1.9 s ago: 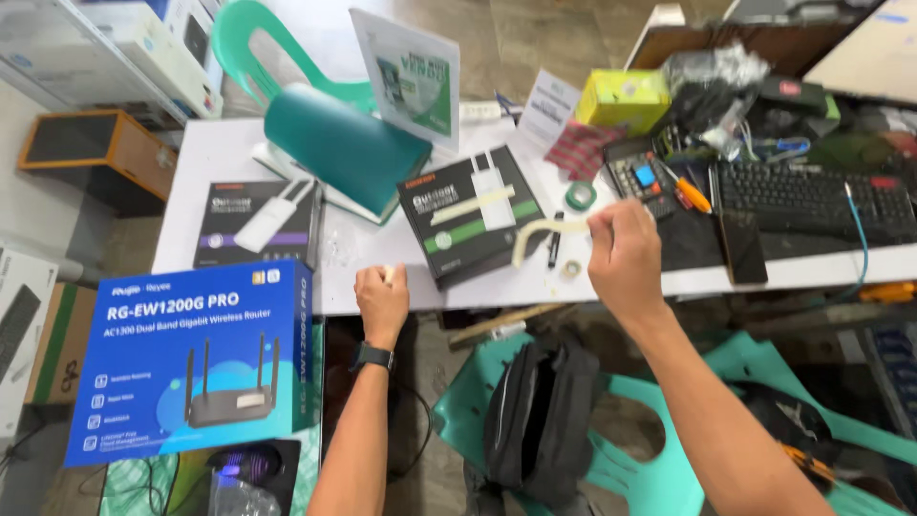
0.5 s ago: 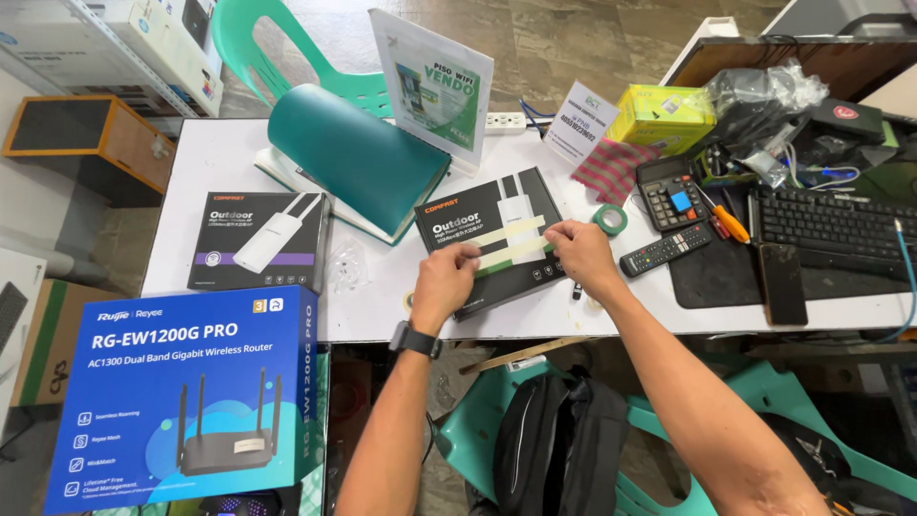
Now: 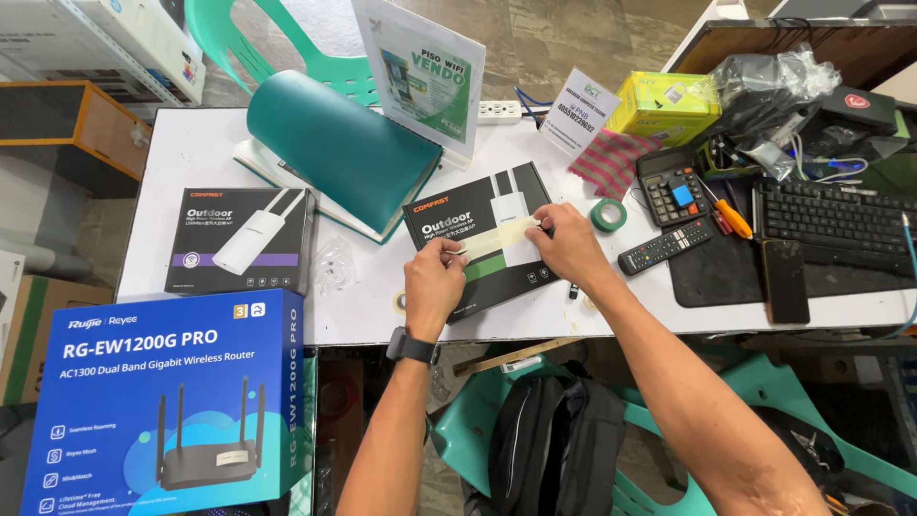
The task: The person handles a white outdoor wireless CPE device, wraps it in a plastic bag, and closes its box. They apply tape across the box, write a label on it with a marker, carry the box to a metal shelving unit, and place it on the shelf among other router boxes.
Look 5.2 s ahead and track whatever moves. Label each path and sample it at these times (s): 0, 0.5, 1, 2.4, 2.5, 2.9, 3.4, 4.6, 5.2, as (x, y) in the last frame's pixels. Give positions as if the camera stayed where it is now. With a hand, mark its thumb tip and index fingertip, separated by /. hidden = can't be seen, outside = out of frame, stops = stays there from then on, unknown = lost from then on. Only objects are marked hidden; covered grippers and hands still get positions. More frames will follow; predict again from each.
black marker: (573, 290) (573, 290) (573, 290) (573, 290) (573, 290) (579, 266) (586, 228) (478, 250) (469, 256)
black marker cap: hidden hidden hidden hidden hidden (577, 239) (566, 199) (422, 222) (430, 228)
left hand: (461, 257)/(456, 249) (465, 258)/(452, 251) (465, 257)/(429, 235) (506, 278)/(486, 241) (504, 279)/(481, 241) (489, 274)/(468, 234) (469, 262)/(449, 225) (426, 229)/(422, 222) (431, 232)/(428, 222)
right hand: (531, 231)/(539, 219) (545, 226)/(548, 233) (543, 228)/(552, 233) (532, 225)/(579, 211) (542, 227)/(570, 224) (564, 271)/(574, 254) (587, 236)/(579, 209) (483, 233)/(490, 224) (482, 235)/(495, 238)

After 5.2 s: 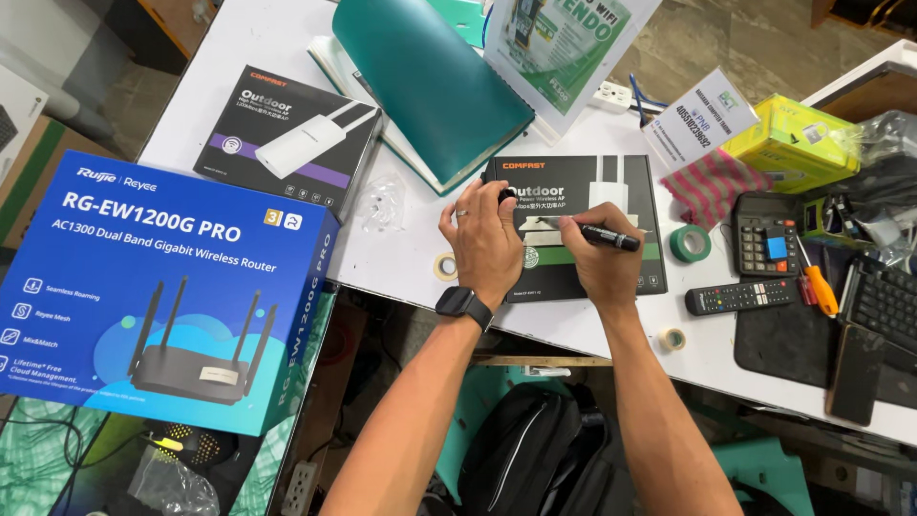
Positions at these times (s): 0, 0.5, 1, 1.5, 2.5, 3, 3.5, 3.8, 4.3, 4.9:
black marker: (596, 234) (610, 237) (615, 241) (633, 237) (645, 242) (651, 238) (654, 239) (659, 238) (661, 238) (667, 241)
left hand: (508, 199)/(507, 187) (513, 200)/(507, 186) (513, 201)/(508, 188) (512, 201)/(507, 187) (511, 203)/(505, 190) (534, 211)/(528, 193) stops
right hand: (564, 220)/(577, 229) (576, 218)/(590, 233) (588, 218)/(598, 237) (605, 214)/(613, 234) (606, 220)/(620, 234) (614, 221)/(624, 231) (615, 220)/(624, 234) (627, 215)/(636, 234) (629, 218)/(639, 236) (639, 218)/(648, 237)

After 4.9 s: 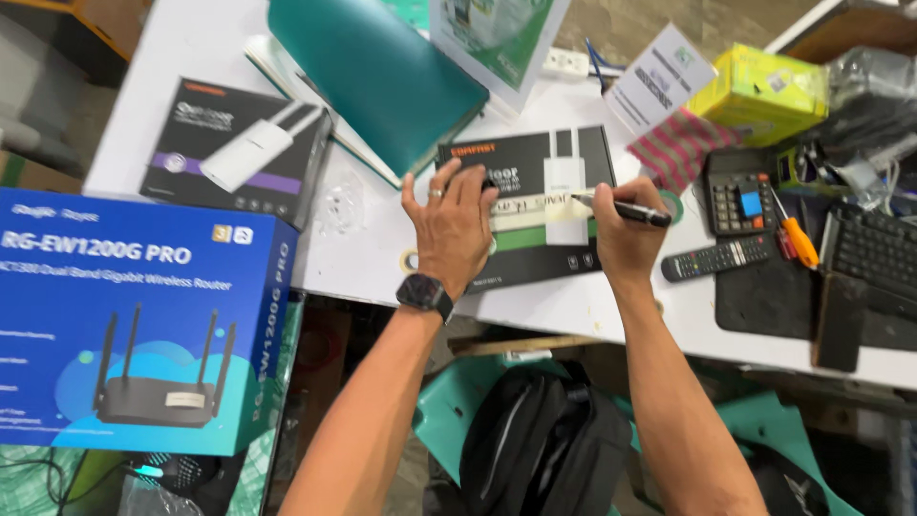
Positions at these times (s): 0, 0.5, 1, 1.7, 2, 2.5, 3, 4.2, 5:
black marker: (626, 209) (634, 212) (633, 211) (726, 317) (755, 383) (851, 390) (871, 357) (867, 352) (899, 327)
black marker cap: hidden hidden hidden hidden (608, 266) (773, 319) (771, 306) (765, 293) (790, 281)
left hand: (490, 191)/(483, 175) (491, 192)/(483, 174) (491, 190)/(482, 173) (477, 189)/(465, 172) (593, 271)/(613, 250) (770, 328)/(778, 312) (778, 307)/(782, 293) (775, 297)/(764, 284) (796, 288)/(784, 278)
right hand: (602, 187)/(613, 206) (611, 187)/(619, 208) (615, 188)/(622, 208) (719, 294)/(719, 277) (731, 367)/(744, 358) (821, 385)/(858, 371) (846, 350)/(880, 338) (851, 350)/(877, 334) (878, 317)/(891, 301)

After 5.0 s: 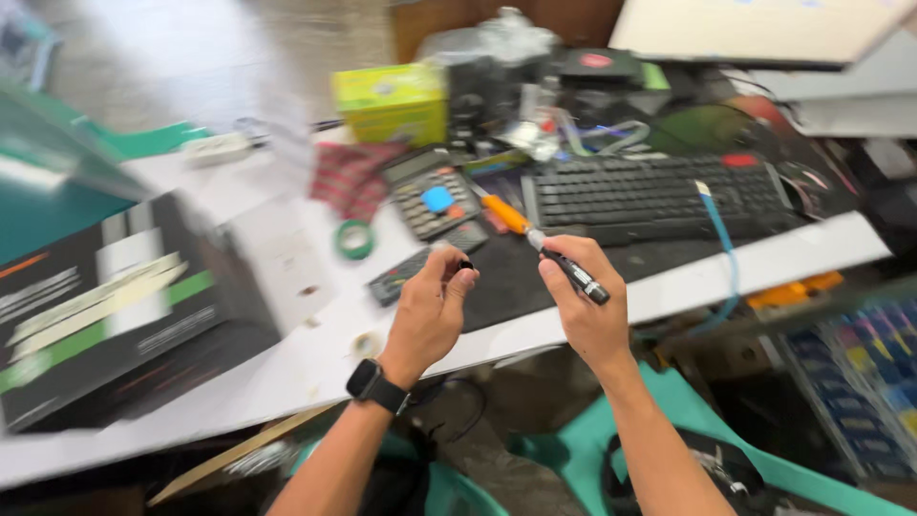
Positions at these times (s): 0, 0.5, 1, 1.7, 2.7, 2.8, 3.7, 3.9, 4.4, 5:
black marker: (569, 268) (224, 327) (110, 303) (102, 324) (135, 287) (133, 294) (128, 306) (124, 308) (138, 301) (129, 303)
black marker cap: (464, 267) (28, 344) (50, 313) (58, 317) stops
left hand: (467, 272)/(463, 265) (28, 350)/(38, 335) (54, 323)/(58, 307) (62, 323)/(61, 310) stops
right hand: (548, 267)/(548, 246) (220, 329)/(230, 304) (132, 302)/(148, 292) (135, 308)/(142, 306) (167, 265)/(186, 274) (165, 276)/(184, 283) (150, 290)/(173, 296) (150, 290)/(173, 296) (163, 283)/(184, 292) (150, 291)/(170, 290)

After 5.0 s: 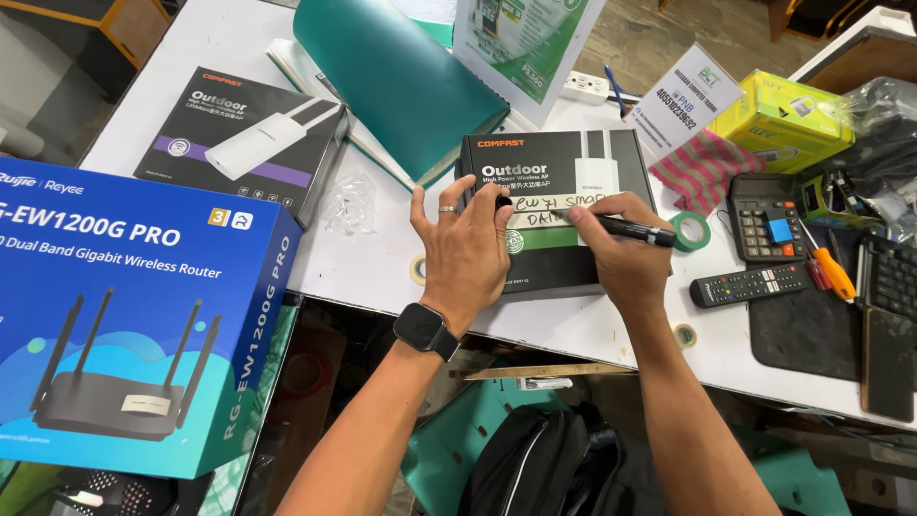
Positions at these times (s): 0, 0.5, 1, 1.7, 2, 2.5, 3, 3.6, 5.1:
black and green Comfast box: (559, 211) (559, 211) (559, 211) (559, 211) (559, 211) (559, 211) (559, 211) (555, 212) (547, 245)
black marker: (623, 228) (620, 230) (629, 230) (676, 218) (687, 213) (679, 207) (694, 268) (658, 295) (658, 295)
black marker cap: (503, 202) (504, 202) (540, 231) (587, 230) (602, 240) (640, 281) (667, 310) hidden hidden
left hand: (507, 209)/(503, 195) (509, 210)/(505, 193) (548, 248)/(544, 213) (598, 243)/(588, 224) (603, 250)/(603, 228) (598, 243)/(589, 229) (464, 183)/(432, 167) (497, 213)/(445, 189) (500, 227)/(484, 238)
right hand: (575, 211)/(589, 217) (578, 215)/(591, 227) (585, 225)/(590, 225) (609, 207)/(608, 219) (621, 205)/(619, 240) (610, 203)/(603, 236) (667, 252)/(671, 265) (654, 210)/(628, 212) (603, 246)/(598, 246)

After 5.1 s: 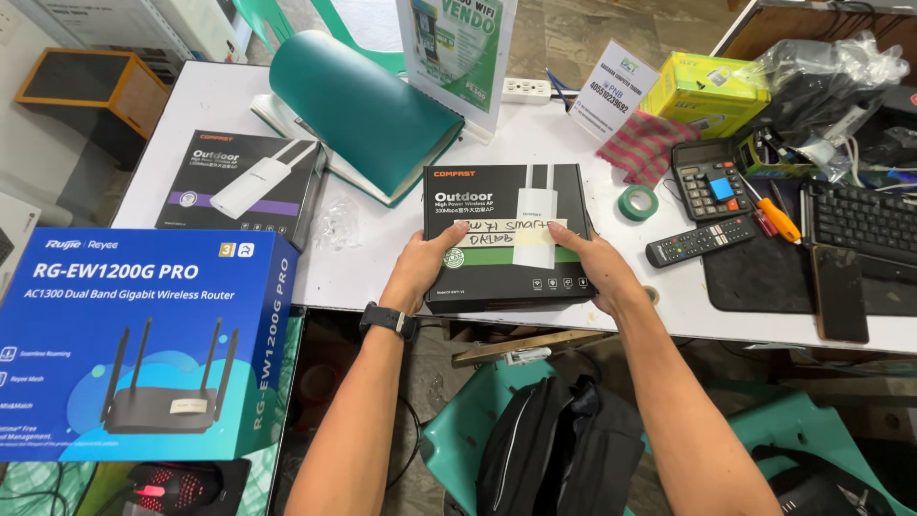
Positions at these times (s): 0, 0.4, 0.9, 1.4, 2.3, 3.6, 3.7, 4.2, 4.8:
black and green Comfast box: (507, 234) (508, 232) (503, 315) outside hidden hidden hidden hidden hidden
left hand: (462, 224)/(455, 236) (453, 221)/(422, 196) (419, 318)/(359, 278) outside unknown
right hand: (554, 226)/(557, 228) (557, 225)/(570, 194) (561, 297)/(577, 220) outside/(491, 441) unknown

